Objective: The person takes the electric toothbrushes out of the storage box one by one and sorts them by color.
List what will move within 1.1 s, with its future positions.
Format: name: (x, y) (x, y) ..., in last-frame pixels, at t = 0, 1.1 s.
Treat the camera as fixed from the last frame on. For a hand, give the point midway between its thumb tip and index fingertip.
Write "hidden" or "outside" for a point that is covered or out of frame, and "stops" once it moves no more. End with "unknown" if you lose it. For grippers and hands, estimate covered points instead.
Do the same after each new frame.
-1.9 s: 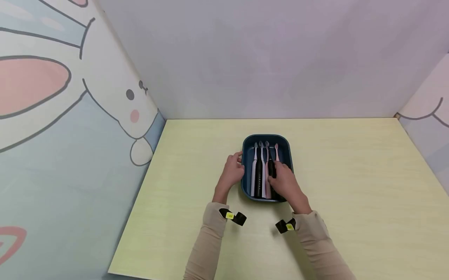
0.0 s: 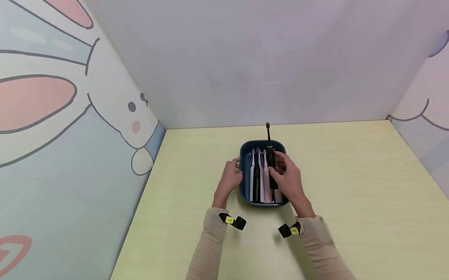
black electric toothbrush with silver ring: (272, 160) (291, 139)
right hand: (273, 160) (293, 143)

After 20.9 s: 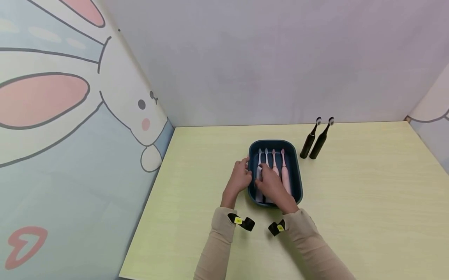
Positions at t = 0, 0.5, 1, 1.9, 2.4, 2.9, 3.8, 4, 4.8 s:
white electric toothbrush: (259, 176) (259, 176) (257, 174) (259, 172) (261, 167) (265, 162) (274, 155) (276, 154) (292, 147)
right hand: (258, 173) (258, 176) (258, 172) (259, 167) (261, 162) (265, 158) (275, 151) (279, 150) (295, 143)

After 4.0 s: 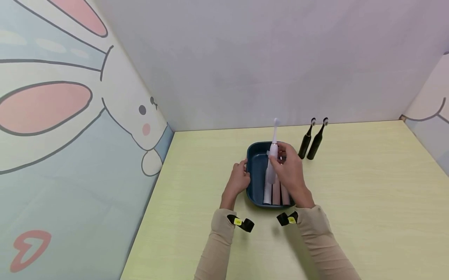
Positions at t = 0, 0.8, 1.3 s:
white electric toothbrush: (273, 154) (288, 147) (298, 144)
right hand: (275, 150) (290, 143) (302, 140)

